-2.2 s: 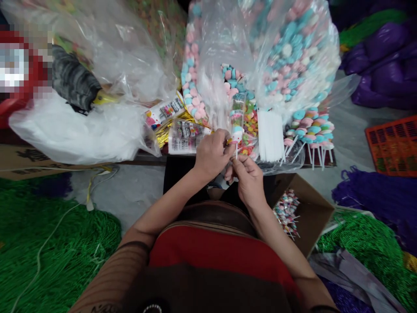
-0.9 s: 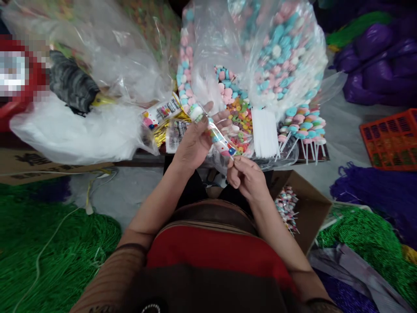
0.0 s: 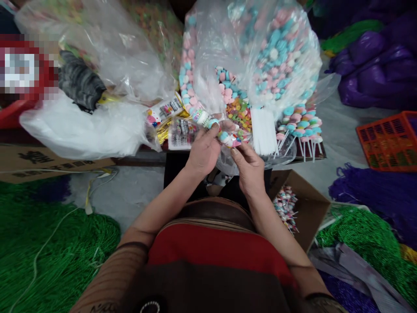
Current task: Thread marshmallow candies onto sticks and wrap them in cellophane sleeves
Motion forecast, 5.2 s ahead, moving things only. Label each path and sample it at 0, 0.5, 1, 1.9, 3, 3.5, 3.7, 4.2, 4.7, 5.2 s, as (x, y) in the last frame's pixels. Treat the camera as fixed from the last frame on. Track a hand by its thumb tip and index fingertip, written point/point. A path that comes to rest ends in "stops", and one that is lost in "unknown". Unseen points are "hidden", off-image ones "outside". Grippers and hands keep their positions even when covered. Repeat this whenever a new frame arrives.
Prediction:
marshmallow skewer in printed cellophane sleeve: (214, 129) (221, 134) (217, 133) (214, 140) (231, 115) (235, 117) (235, 116) (230, 119) (214, 138) (212, 135)
left hand: (216, 119)/(227, 120) (231, 134)/(231, 131) (218, 123)/(219, 127) (210, 119)/(217, 120) (235, 147)/(230, 150) (236, 149)/(229, 138) (234, 146)/(229, 141) (229, 153)/(228, 157) (210, 105)/(220, 107) (210, 113)/(212, 107)
right hand: (231, 150)/(232, 142) (240, 145)/(240, 146) (239, 146)/(239, 150) (228, 157)/(229, 162) (229, 158)/(226, 167) (229, 159)/(224, 169) (229, 159)/(222, 166) (236, 156)/(229, 160) (231, 167)/(228, 175) (230, 156)/(228, 156)

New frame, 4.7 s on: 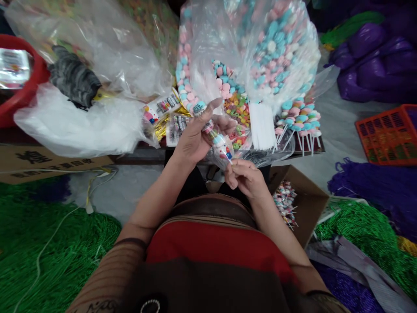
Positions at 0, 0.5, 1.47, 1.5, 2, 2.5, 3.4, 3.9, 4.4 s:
marshmallow skewer in printed cellophane sleeve: (212, 133) (210, 130) (212, 132) (212, 132) (207, 131) (207, 133) (220, 126) (222, 121) (240, 118)
left hand: (208, 99)/(218, 101) (208, 107)/(210, 102) (205, 110)/(207, 105) (204, 110)/(208, 105) (196, 111)/(202, 107) (198, 108)/(204, 102) (240, 138)/(238, 132) (221, 122)/(235, 131) (231, 139)/(230, 149)
right hand: (230, 162)/(227, 170) (229, 151)/(227, 151) (228, 150)/(226, 153) (228, 150)/(226, 153) (231, 153)/(230, 152) (237, 156)/(235, 160) (225, 158)/(221, 168) (235, 156)/(226, 162) (244, 157)/(237, 165)

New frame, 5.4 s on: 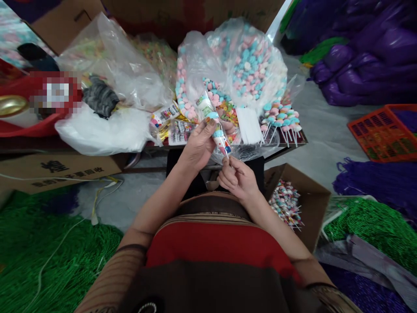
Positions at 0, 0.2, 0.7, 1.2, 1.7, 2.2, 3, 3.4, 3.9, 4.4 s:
marshmallow skewer in printed cellophane sleeve: (214, 124) (213, 125) (215, 124) (227, 118) (224, 120) (219, 122) (225, 135) (220, 122) (234, 125) (229, 118)
left hand: (216, 116)/(221, 110) (216, 117)/(217, 114) (224, 121)/(223, 122) (229, 144)/(220, 153) (234, 147)/(217, 156) (231, 128)/(229, 130) (229, 150)/(233, 157) (228, 139)/(223, 151) (231, 141)/(222, 149) (226, 136)/(218, 140)
right hand: (228, 156)/(226, 166) (229, 154)/(221, 158) (223, 157)/(219, 162) (227, 154)/(224, 161) (228, 153)/(223, 160) (223, 156)/(217, 162) (216, 161)/(215, 171) (243, 134)/(239, 128) (222, 119)/(223, 120) (219, 118)/(222, 116)

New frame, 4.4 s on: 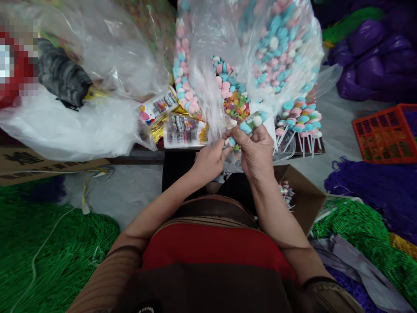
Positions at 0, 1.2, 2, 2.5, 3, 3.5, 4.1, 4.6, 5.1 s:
marshmallow skewer in printed cellophane sleeve: (246, 127) (152, 103) (159, 108) (164, 109) (150, 108) (150, 108) (162, 104) (180, 103) (188, 104)
gold twist tie: hidden hidden hidden hidden hidden (184, 108) (180, 113) (180, 125) (187, 126)
left hand: (238, 148)/(227, 151) (160, 120)/(161, 128) (165, 125)/(166, 133) (169, 128)/(170, 136) (160, 125)/(162, 133) (161, 124)/(163, 132) (172, 122)/(173, 130) (180, 123)/(182, 135) (189, 124)/(186, 136)
right hand: (235, 128)/(236, 121) (184, 114)/(181, 118) (186, 113)/(186, 121) (186, 111)/(184, 116) (185, 115)/(184, 119) (184, 111)/(184, 115) (181, 114)/(182, 117) (185, 125)/(179, 128) (193, 128)/(191, 132)

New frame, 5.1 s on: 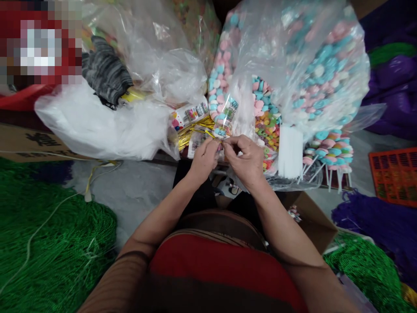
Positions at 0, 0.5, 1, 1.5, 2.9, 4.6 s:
marshmallow skewer in printed cellophane sleeve: (226, 118) (260, 139) (257, 130) (256, 124) (294, 136) hidden
gold twist tie: (220, 140) (236, 152) (240, 146) (240, 142) hidden hidden
left hand: (221, 138)/(216, 149) (236, 158)/(233, 171) (241, 146)/(239, 163) (240, 136)/(237, 157) (242, 115)/(263, 155) (220, 138)/(215, 135)
right hand: (226, 144)/(222, 147) (242, 159)/(239, 153) (244, 149)/(236, 148) (243, 142)/(237, 148) (276, 136)/(268, 141) (327, 223)/(329, 227)

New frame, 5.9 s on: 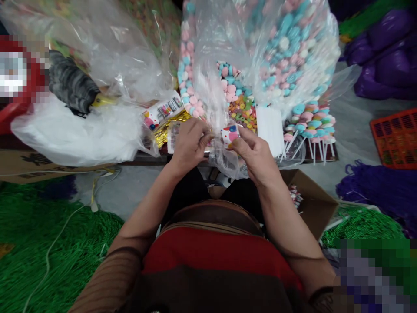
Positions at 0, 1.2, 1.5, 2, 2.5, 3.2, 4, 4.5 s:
empty printed cellophane sleeve: (215, 137) (232, 152) (236, 151) (249, 149) (233, 134) (222, 131) (241, 145) (234, 147)
unwrapped pastel marshmallow skewer: hidden hidden hidden (313, 118) (304, 120) (301, 131) (260, 109) (224, 128)
left hand: (214, 134)/(208, 137) (233, 144)/(230, 154) (233, 147)/(225, 155) (239, 147)/(236, 150) (225, 135)/(222, 136) (213, 132)/(211, 135) (227, 144)/(225, 145) (229, 144)/(228, 142)
right hand: (227, 139)/(223, 132) (255, 139)/(252, 152) (248, 142)/(246, 143) (276, 137)/(268, 135) (289, 134)/(287, 139) (311, 149)/(307, 150) (278, 138)/(267, 141) (250, 146)/(245, 151)

